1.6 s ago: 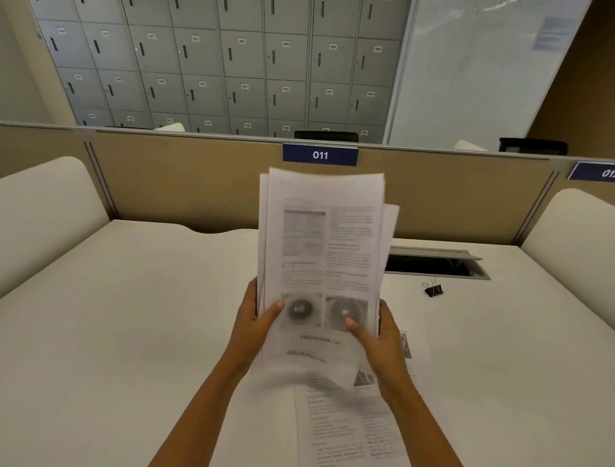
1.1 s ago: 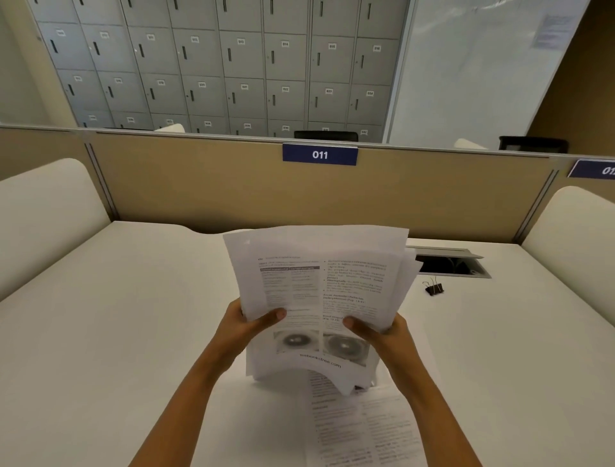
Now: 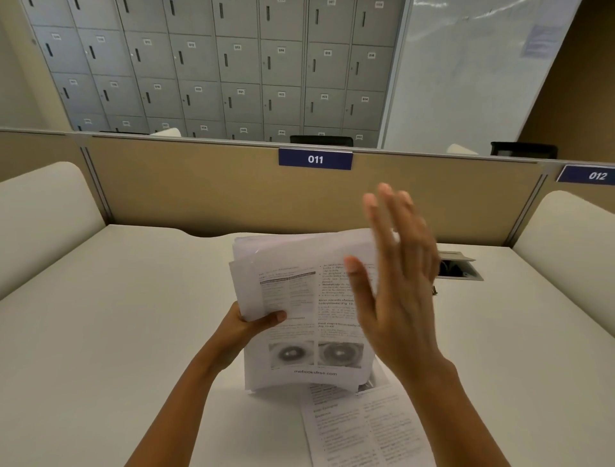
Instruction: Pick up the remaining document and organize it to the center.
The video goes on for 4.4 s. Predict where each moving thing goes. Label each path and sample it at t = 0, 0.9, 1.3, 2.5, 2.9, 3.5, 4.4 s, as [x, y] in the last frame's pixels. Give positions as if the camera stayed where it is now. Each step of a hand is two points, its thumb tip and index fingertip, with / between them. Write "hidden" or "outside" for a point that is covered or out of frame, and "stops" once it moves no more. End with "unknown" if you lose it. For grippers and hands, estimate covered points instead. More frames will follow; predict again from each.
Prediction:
thick stack of printed papers: [307, 310] [313, 315] [313, 315] [312, 345] [313, 346] [321, 303] [313, 291]
left hand: [289, 322]/[287, 293] [290, 322]/[289, 292] [288, 327]/[286, 290] [239, 356]/[233, 334] [240, 324]/[236, 330] [262, 299]/[256, 283] [301, 312]/[294, 297]
right hand: [350, 251]/[376, 196] [349, 242]/[379, 203] [374, 294]/[368, 276] [360, 348]/[375, 337] [369, 348]/[376, 336] [376, 311]/[385, 300] [332, 325]/[346, 319]

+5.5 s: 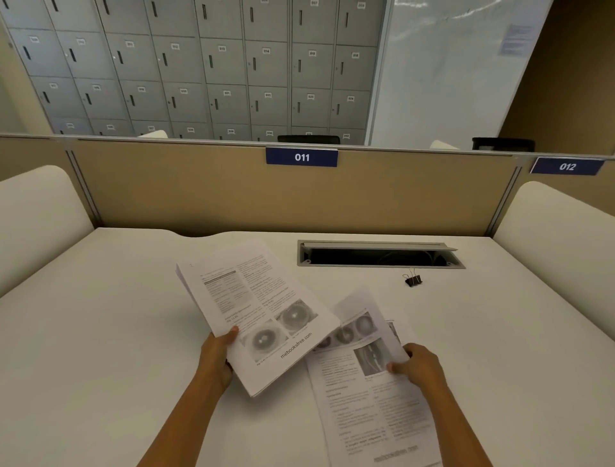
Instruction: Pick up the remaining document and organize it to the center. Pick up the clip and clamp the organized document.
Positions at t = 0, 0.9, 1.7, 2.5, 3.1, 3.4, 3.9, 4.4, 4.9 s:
thick stack of printed papers: [255, 310] [260, 323] [258, 327] [294, 359] [291, 347] [293, 350] [297, 287] [298, 296] [297, 298]
few loose printed sheets: [372, 385] [370, 383] [390, 370] [293, 340] [286, 330] [288, 337] hidden hidden hidden
left hand: [241, 330]/[234, 317] [245, 340]/[239, 328] [243, 342]/[237, 329] [239, 324]/[256, 334] [252, 339]/[253, 333] [261, 350]/[264, 348] [276, 297]/[272, 282] [274, 305]/[274, 292] [274, 310]/[275, 288]
right hand: [385, 368]/[398, 358] [388, 366]/[422, 351] [411, 346]/[429, 332] [333, 330]/[345, 310] [328, 329]/[347, 315] [321, 356]/[321, 355] [322, 298]/[330, 285] [328, 301]/[345, 280] [346, 282]/[360, 255]

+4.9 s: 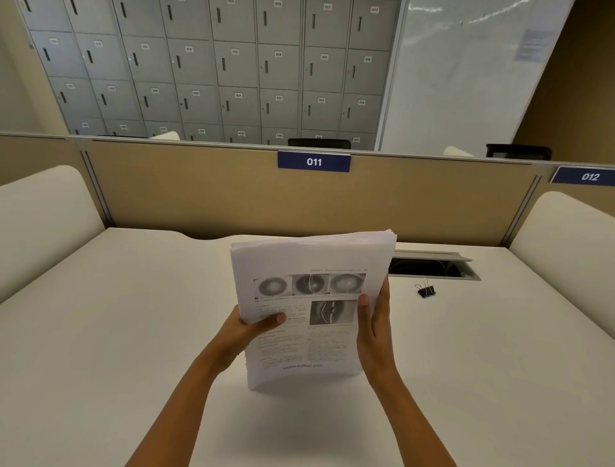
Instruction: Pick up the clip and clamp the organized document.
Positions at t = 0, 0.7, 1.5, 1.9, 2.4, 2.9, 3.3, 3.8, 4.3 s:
thick stack of printed papers: [309, 310] [279, 280] [305, 347] [308, 347] [318, 331] [325, 314] stops
left hand: [286, 323]/[286, 298] [259, 285]/[249, 275] [233, 346]/[224, 333] [228, 331]/[230, 354] [253, 323]/[247, 314] [251, 280]/[254, 277] [241, 258]/[254, 275] [239, 263]/[254, 274] [240, 257]/[255, 273]
right hand: [362, 295]/[376, 266] [355, 319]/[357, 309] [360, 357]/[369, 346] [368, 352]/[380, 339] [366, 338]/[371, 329] [384, 304]/[395, 296] [406, 279]/[404, 286] [408, 276]/[404, 280] [413, 268]/[405, 272]

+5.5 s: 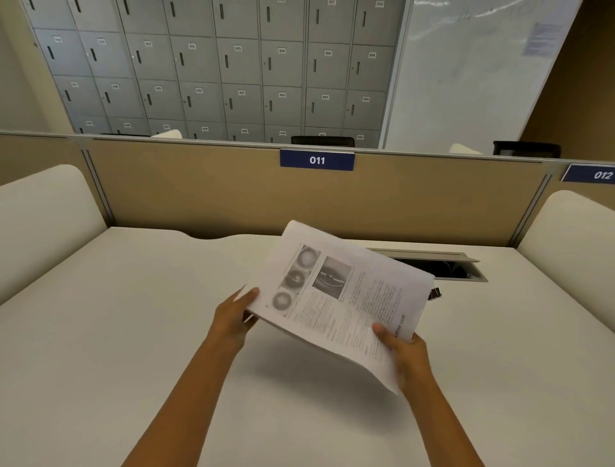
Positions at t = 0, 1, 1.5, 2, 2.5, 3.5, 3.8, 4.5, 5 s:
thick stack of printed papers: [341, 300] [311, 312] [323, 299] [326, 299] [315, 303] [308, 324] [310, 324] [310, 351] [312, 379]
black binder clip: [434, 294] [434, 294] [434, 294] [434, 294] [434, 294] [434, 294] [434, 294] [405, 297] [360, 308]
left hand: [259, 293]/[258, 289] [275, 298]/[279, 291] [294, 300]/[299, 290] [295, 302]/[298, 294] [281, 279]/[286, 280] [270, 271]/[272, 277] [272, 271]/[277, 275] [270, 295]/[275, 296] [267, 319]/[275, 318]
right hand: [372, 330]/[377, 320] [354, 330]/[351, 318] [344, 324]/[346, 305] [344, 332]/[347, 316] [343, 333]/[346, 325] [409, 288]/[414, 275] [432, 293]/[427, 277] [411, 294]/[413, 294] [362, 309]/[366, 291]

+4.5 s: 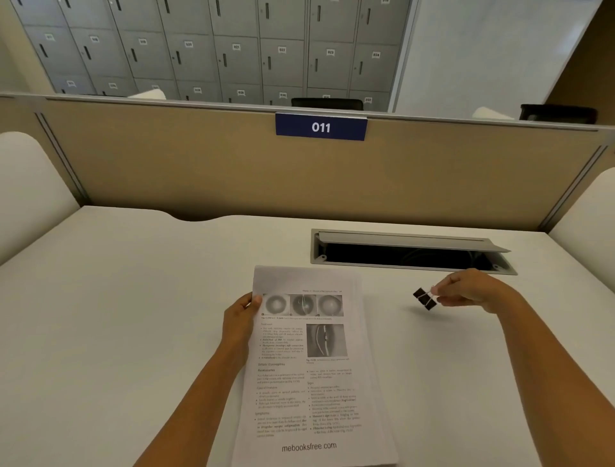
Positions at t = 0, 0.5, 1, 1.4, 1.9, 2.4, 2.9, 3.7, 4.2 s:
thick stack of printed papers: [310, 364] [312, 402] [310, 403] [310, 403] [310, 406] [309, 406] [306, 381] [286, 275] [276, 260]
black binder clip: [425, 299] [372, 316] [298, 298] [279, 300] [280, 308] [275, 308] [249, 287] [257, 225] [250, 214]
left hand: [263, 296]/[269, 297] [259, 328]/[268, 327] [262, 329]/[269, 331] [261, 330]/[270, 332] [264, 334]/[273, 331] [264, 334]/[273, 333] [250, 316]/[256, 310] [238, 303]/[239, 293] [229, 281]/[226, 268]
right hand: [433, 295]/[434, 295] [375, 318]/[379, 293] [301, 301]/[297, 280] [284, 299]/[282, 285] [282, 305]/[277, 288] [277, 310]/[274, 285] [345, 343]/[368, 309] [315, 292]/[331, 275] [303, 272]/[324, 256]

